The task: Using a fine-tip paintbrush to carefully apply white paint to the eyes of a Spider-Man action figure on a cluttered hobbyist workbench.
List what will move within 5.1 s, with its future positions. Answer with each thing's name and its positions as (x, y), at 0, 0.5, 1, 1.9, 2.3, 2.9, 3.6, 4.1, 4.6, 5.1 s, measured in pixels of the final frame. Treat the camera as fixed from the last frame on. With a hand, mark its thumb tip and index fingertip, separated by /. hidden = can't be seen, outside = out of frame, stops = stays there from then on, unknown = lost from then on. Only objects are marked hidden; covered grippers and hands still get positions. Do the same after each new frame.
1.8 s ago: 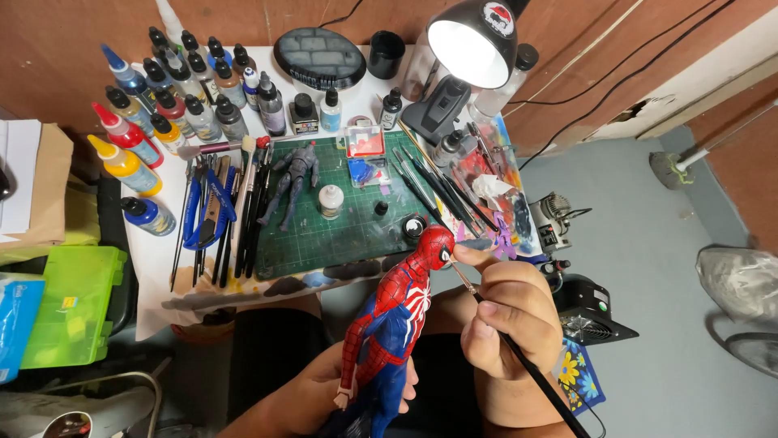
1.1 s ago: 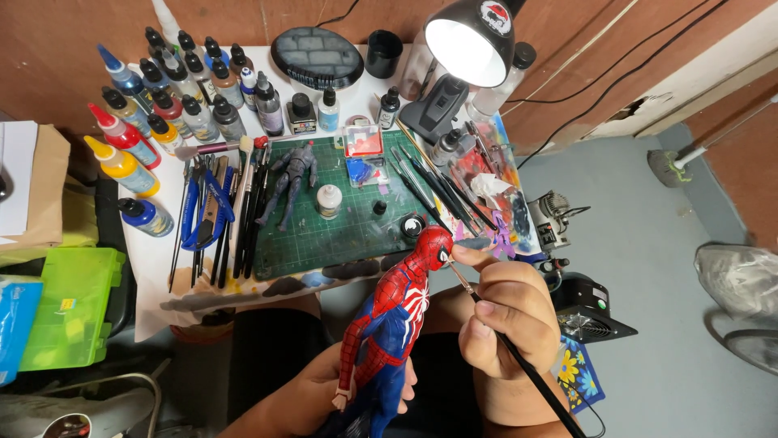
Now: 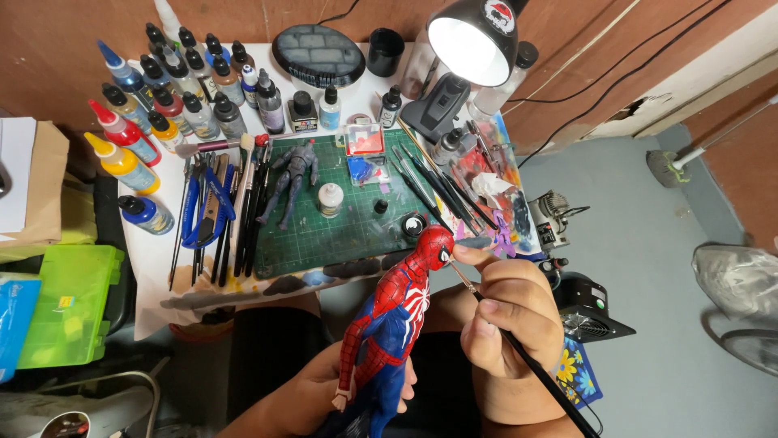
left hand: (359, 399)/(408, 378) (359, 398)/(407, 376) (368, 399)/(407, 378) (354, 394)/(406, 374) (344, 394)/(405, 375) (356, 391)/(406, 371) (360, 394)/(406, 374) (365, 389)/(405, 370) (366, 390)/(406, 371) (341, 393)/(405, 373)

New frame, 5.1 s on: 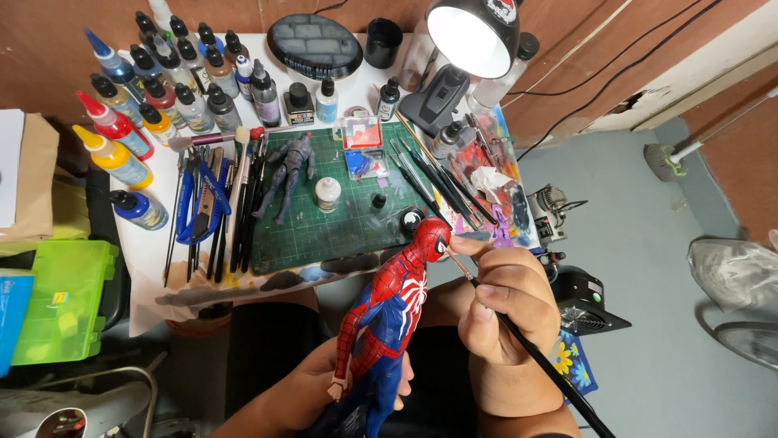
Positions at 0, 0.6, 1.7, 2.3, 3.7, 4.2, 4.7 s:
red and blue Spider-Man figure: (382, 337) (381, 338) (376, 338) (376, 338) (374, 337) (361, 317) (356, 295)
long black fine-tip paintbrush: (530, 347) (534, 348) (535, 346) (533, 346) (532, 345) (569, 319) (521, 259)
left hand: (339, 390)/(403, 369) (347, 388)/(402, 370) (335, 366)/(400, 352) (333, 363)/(400, 351) (336, 358)/(400, 350) (343, 334)/(383, 353) (337, 309)/(395, 315)
right hand: (482, 303)/(483, 292) (489, 304)/(486, 297) (479, 298)/(480, 287) (477, 296)/(479, 286) (477, 299)/(477, 287) (517, 287)/(513, 277) (487, 233)/(484, 230)

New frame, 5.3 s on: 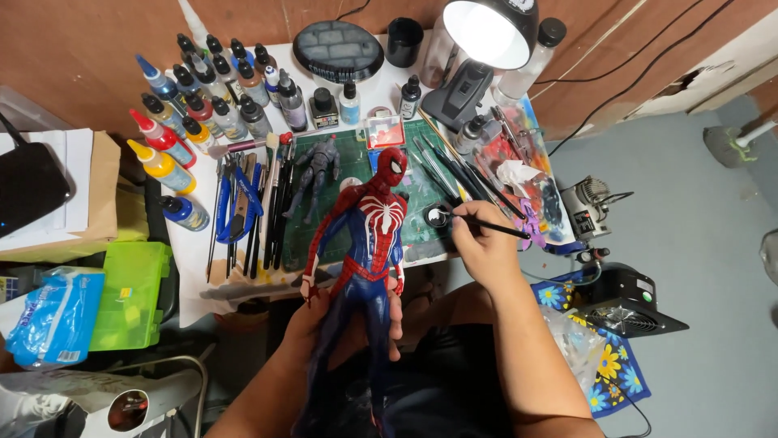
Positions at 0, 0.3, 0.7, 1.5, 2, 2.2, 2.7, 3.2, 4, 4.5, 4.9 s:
red and blue Spider-Man figure: (365, 275) (369, 277) (376, 304) (376, 318) (376, 320) (375, 319) (375, 319) (375, 318) (374, 317) (290, 328) (283, 323)
long black fine-tip paintbrush: (485, 224) (508, 228) (568, 249) (566, 271) (565, 274) (565, 273) (565, 270) (566, 269) (562, 266) (435, 231) (379, 215)
small white paint bottle: (350, 187) (350, 187) (350, 187) (350, 187) (350, 187) (350, 187) (350, 187) (350, 187) (350, 187) (350, 187) (370, 193)
left hand: (319, 295)/(394, 288) (322, 296)/(404, 296) (371, 288)/(407, 327) (337, 326)/(394, 361) (339, 328)/(395, 364) (338, 330)/(394, 361) (337, 329)/(395, 362) (339, 323)/(395, 366) (337, 326)/(392, 359) (218, 364)/(330, 317) (230, 301)/(320, 339)
right hand: (459, 219)/(455, 215) (480, 219)/(477, 214) (525, 242)/(527, 235) (509, 256)/(511, 253) (508, 256)/(508, 254) (506, 255)/(507, 253) (507, 252)/(509, 251) (506, 254)/(506, 252) (504, 252)/(505, 251) (423, 199)/(418, 189) (368, 205)/(388, 189)

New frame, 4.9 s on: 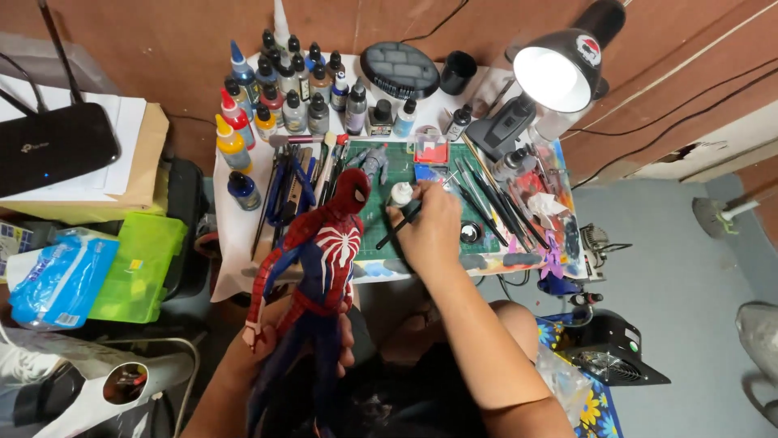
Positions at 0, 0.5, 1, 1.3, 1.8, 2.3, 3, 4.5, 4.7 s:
red and blue Spider-Man figure: (312, 307) (322, 306) (347, 312) (348, 313) (346, 314) (343, 315) (335, 304) (383, 303) (384, 306)
long black fine-tip paintbrush: (402, 221) (531, 253) (498, 258) (495, 258) (495, 258) (496, 260) (521, 253) (502, 258) (500, 257)
small white paint bottle: (402, 198) (494, 224) (483, 232) (478, 230) (477, 231) (477, 231) (494, 228) (401, 206) (401, 206)
left hand: (266, 277)/(345, 327) (274, 329)/(351, 312) (309, 332)/(372, 321) (310, 330)/(372, 328) (304, 329)/(372, 323) (337, 352)/(367, 327) (289, 325)/(363, 321) (339, 312)/(402, 322) (340, 314)/(402, 328)
right hand: (394, 210)/(416, 199) (499, 241)/(530, 234) (498, 256)/(494, 225) (499, 247)/(491, 228) (505, 247)/(491, 230) (501, 246)/(493, 231) (493, 247)/(517, 235) (483, 245)/(480, 239) (481, 243)/(477, 239)

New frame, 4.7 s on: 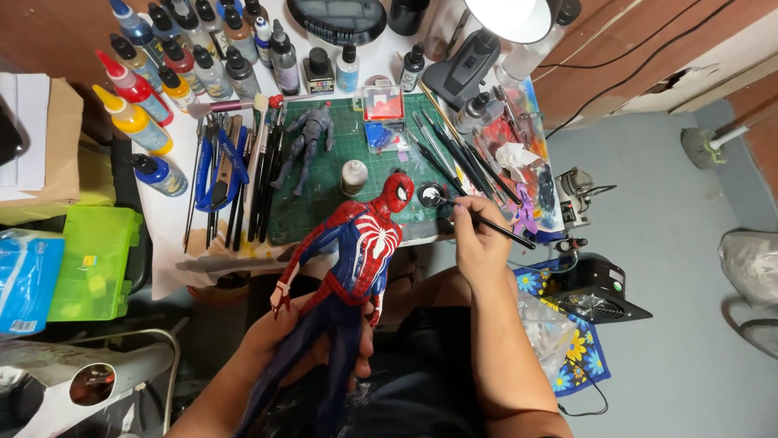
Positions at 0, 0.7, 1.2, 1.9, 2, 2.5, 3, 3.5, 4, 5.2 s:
red and blue Spider-Man figure: (344, 292) (358, 308) (359, 310) (363, 314) stops
long black fine-tip paintbrush: (483, 220) (559, 275) (551, 291) (532, 318) (530, 319) (527, 319) (534, 321) (538, 320) (540, 320) (545, 320)
left hand: (288, 309)/(370, 312) (327, 299)/(381, 330) (317, 331)/(387, 322) (324, 337)/(379, 345) (328, 335)/(380, 349) (327, 337)/(380, 350) (323, 340)/(380, 345) (321, 339)/(380, 354) stops
right hand: (461, 207)/(457, 202) (514, 257)/(520, 251) (497, 262)/(501, 255) (478, 268)/(482, 264) (478, 270)/(481, 264) (475, 268)/(480, 264) (480, 272)/(483, 266) stops

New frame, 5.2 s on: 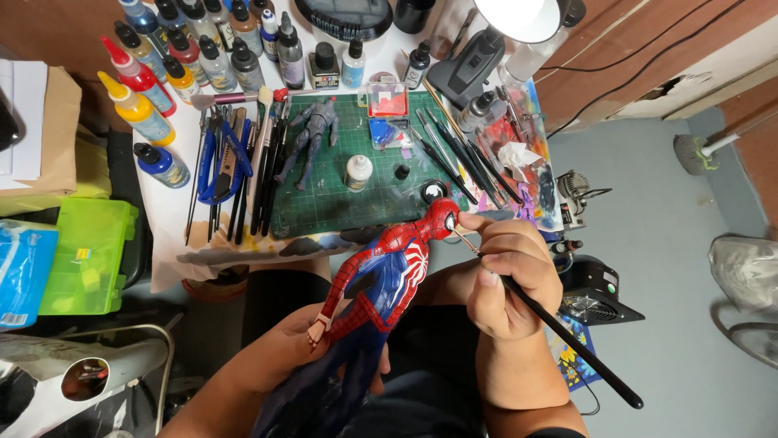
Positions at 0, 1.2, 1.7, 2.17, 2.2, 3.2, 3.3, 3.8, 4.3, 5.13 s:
long black fine-tip paintbrush: (546, 316) (554, 317) (549, 316) (547, 315) (547, 315) (551, 323) (547, 327) (527, 342) (517, 343) (519, 343)
left hand: (320, 330)/(379, 345) (324, 333)/(381, 352) (321, 330)/(381, 357) (321, 328)/(380, 348) (321, 328)/(380, 348) (320, 336)/(380, 340) (317, 336)/(379, 337) (310, 338)/(372, 330) stops
right hand: (488, 270)/(487, 264) (494, 269)/(493, 268) (491, 268)/(490, 267) (489, 268)/(487, 265) (489, 267)/(487, 266) (494, 274)/(497, 269) (493, 282)/(496, 275) (488, 307)/(488, 294) (482, 303)/(475, 290) (483, 300)/(475, 288)

